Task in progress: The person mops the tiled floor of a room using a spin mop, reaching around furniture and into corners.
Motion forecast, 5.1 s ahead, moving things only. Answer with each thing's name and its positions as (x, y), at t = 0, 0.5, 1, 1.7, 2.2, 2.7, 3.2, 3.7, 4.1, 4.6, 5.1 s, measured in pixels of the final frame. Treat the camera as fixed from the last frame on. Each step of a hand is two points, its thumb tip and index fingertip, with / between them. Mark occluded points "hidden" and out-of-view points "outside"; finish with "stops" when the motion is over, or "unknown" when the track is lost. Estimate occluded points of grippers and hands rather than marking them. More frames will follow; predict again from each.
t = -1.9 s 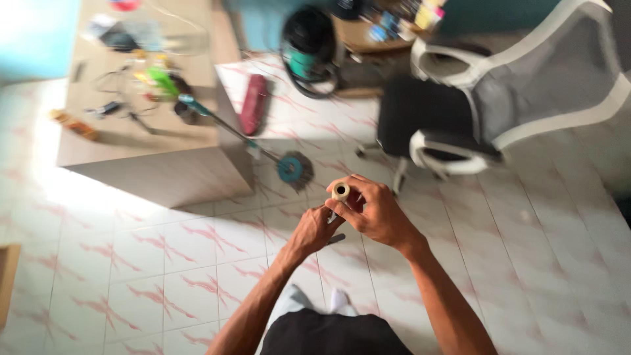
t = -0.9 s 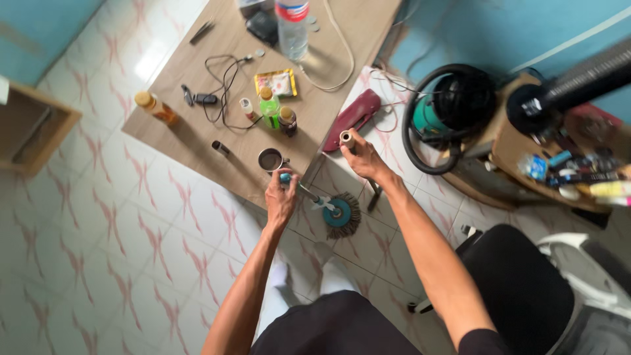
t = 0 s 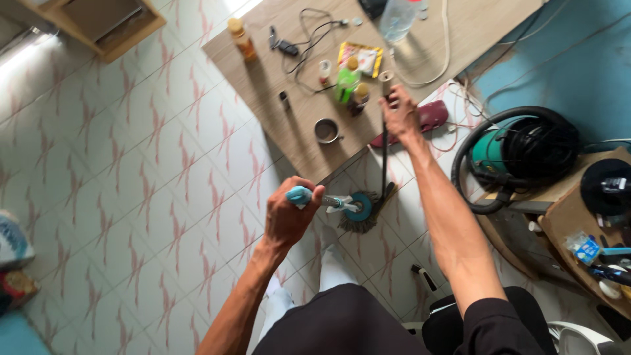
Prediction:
blue spin mop: (335, 202) (256, 248) (190, 265) (155, 193) (84, 92) outside outside outside outside outside outside
black broom with cream handle tip: (385, 138) (378, 166) (378, 166) hidden hidden hidden hidden hidden hidden hidden hidden
left hand: (321, 189)/(311, 192) (218, 229)/(210, 246) (155, 342)/(115, 319) (184, 200)/(168, 188) (139, 133)/(132, 126) outside outside outside outside outside outside
right hand: (380, 99)/(389, 90) (377, 116)/(390, 87) (191, 246)/(202, 244) outside/(34, 190) outside outside outside outside outside outside outside

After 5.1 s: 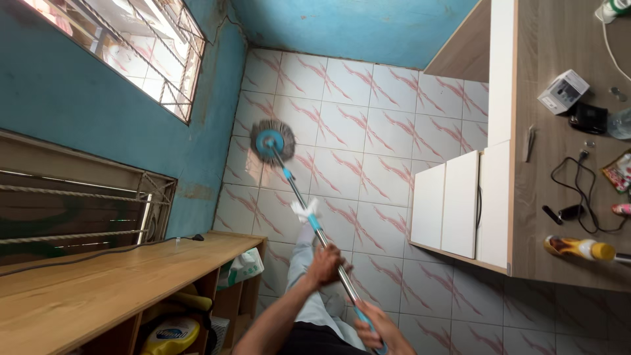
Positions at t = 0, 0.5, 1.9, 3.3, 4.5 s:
blue spin mop: (309, 213) (282, 144) (312, 147) (325, 137) (356, 207)
left hand: (350, 269)/(341, 266) (304, 192)/(299, 175) (346, 205)/(343, 196) (344, 202)/(349, 188) (380, 284)/(381, 279)
right hand: (358, 298)/(350, 305) (313, 210)/(311, 221) (351, 213)/(349, 226) (354, 203)/(351, 211) (388, 290)/(383, 311)

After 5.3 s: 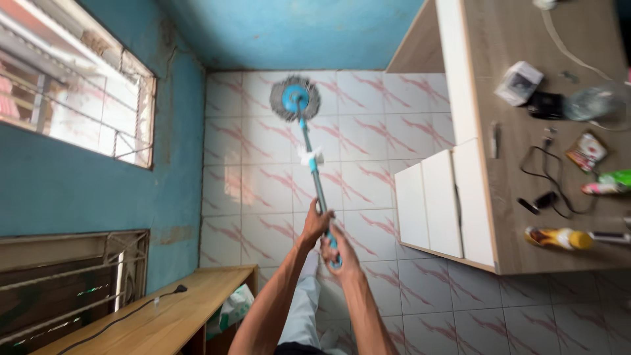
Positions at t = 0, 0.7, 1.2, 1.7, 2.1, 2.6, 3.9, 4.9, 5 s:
blue spin mop: (312, 160) (346, 237) (335, 125) (349, 198) (384, 272) (363, 160) (371, 217) (377, 132) (375, 148)
left hand: (331, 209)/(320, 198) (372, 304)/(348, 280) (342, 182)/(328, 173) (370, 262)/(346, 233) (409, 354)/(382, 311) (376, 216)/(361, 193) (381, 292)/(359, 255) (359, 176)/(358, 190) (358, 190)/(359, 201)
right hand: (333, 222)/(328, 235) (381, 334)/outside (349, 180)/(346, 190) (379, 283)/(374, 301) outside (381, 230)/(377, 239) (389, 316)/(380, 327) (360, 185)/(354, 186) (356, 205)/(349, 205)

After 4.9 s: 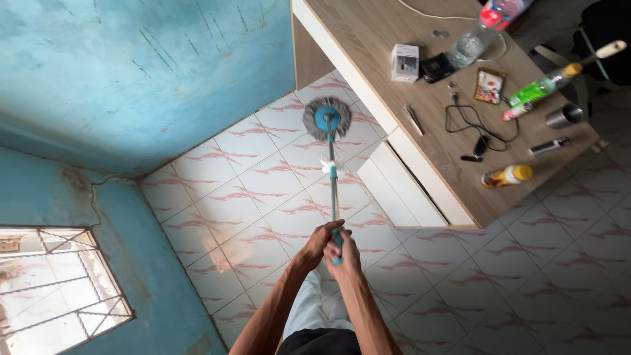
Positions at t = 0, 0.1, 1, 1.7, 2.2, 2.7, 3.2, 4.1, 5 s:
blue spin mop: (332, 170) (339, 189) (363, 88) (357, 125) (323, 139) (246, 191) (259, 198) (398, 112) (295, 180)
left hand: (338, 223)/(343, 233) (344, 236)/(350, 241) (325, 203)/(322, 196) (353, 165)/(358, 168) (356, 188)/(349, 196) (308, 205)/(300, 221) (296, 202)/(298, 212) (429, 147)/(425, 158) (349, 196)/(346, 195)
right hand: (343, 228)/(338, 232) (351, 254)/(344, 259) (372, 132)/(366, 137) (335, 166)/(334, 173) (341, 209)/(347, 212) (311, 229)/(312, 221) (335, 200)/(343, 227) (456, 147)/(448, 165) (395, 156)/(402, 176)

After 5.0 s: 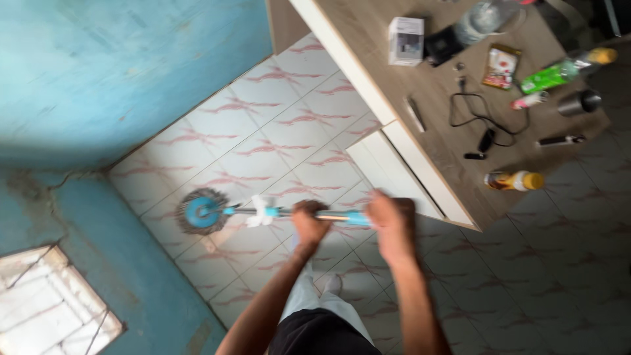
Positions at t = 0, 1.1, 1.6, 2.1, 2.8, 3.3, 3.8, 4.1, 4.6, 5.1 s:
blue spin mop: (266, 211) (280, 238) (245, 273) (344, 209) (338, 111) (288, 103) (170, 157) (148, 204) (273, 158) (332, 110)
left hand: (329, 213)/(326, 211) (353, 230)/(354, 219) (301, 245)/(297, 245) (377, 231)/(372, 226) (347, 161)/(341, 159) (337, 141)/(328, 146) (248, 162)/(246, 163) (232, 200)/(231, 196) (342, 191)/(347, 185) (366, 154)/(359, 151)
right hand: (380, 194)/(389, 219) (435, 212)/(444, 248) (347, 255)/(364, 281) (400, 281)/(393, 305) (308, 181)/(320, 195) (349, 151)/(342, 171) (261, 159)/(275, 188) (239, 186)/(256, 208) (381, 204)/(380, 229) (368, 167)/(360, 181)

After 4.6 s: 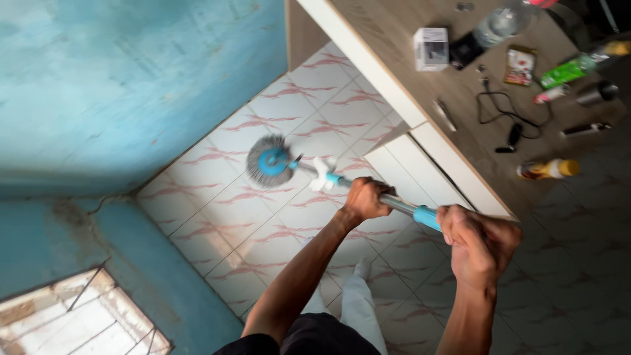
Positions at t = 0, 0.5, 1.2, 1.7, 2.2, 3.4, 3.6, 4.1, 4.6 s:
blue spin mop: (327, 176) (372, 124) (257, 238) (395, 161) (339, 203) (389, 140) (384, 128) (276, 164) (190, 267)
left hand: (386, 202)/(391, 195) (403, 164)/(394, 161) (317, 218)/(316, 214) (426, 198)/(421, 198) (419, 202)/(411, 200) (406, 183)/(393, 179) (394, 170)/(386, 166) (340, 167)/(336, 161) (269, 230)/(259, 227)
right hand: (459, 218)/(459, 241) (420, 179)/(413, 193) (354, 205)/(371, 228) (461, 211)/(456, 230) (520, 174)/(528, 211) (404, 207)/(411, 220) (387, 193)/(399, 206) (376, 196)/(391, 222) (282, 285)/(301, 305)

